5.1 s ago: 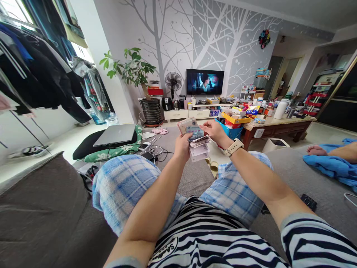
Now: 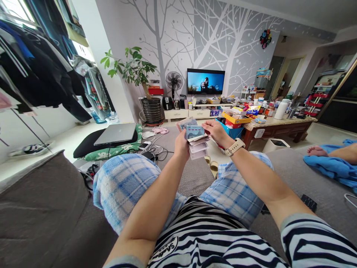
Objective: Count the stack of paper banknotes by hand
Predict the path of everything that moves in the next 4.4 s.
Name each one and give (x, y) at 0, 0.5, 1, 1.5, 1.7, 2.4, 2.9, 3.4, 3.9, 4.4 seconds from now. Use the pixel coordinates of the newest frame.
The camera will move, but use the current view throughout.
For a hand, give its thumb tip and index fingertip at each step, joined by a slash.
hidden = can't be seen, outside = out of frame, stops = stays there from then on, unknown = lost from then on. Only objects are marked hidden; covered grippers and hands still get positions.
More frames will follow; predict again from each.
left hand: (188, 128)/(190, 129) (190, 129)/(191, 130) (188, 129)/(192, 129) (192, 132)/(192, 130) (193, 133)/(193, 130) (188, 129)/(191, 129) (190, 129)/(191, 130) (188, 130)/(191, 129) (192, 132)/(192, 129) (195, 133)/(194, 130)

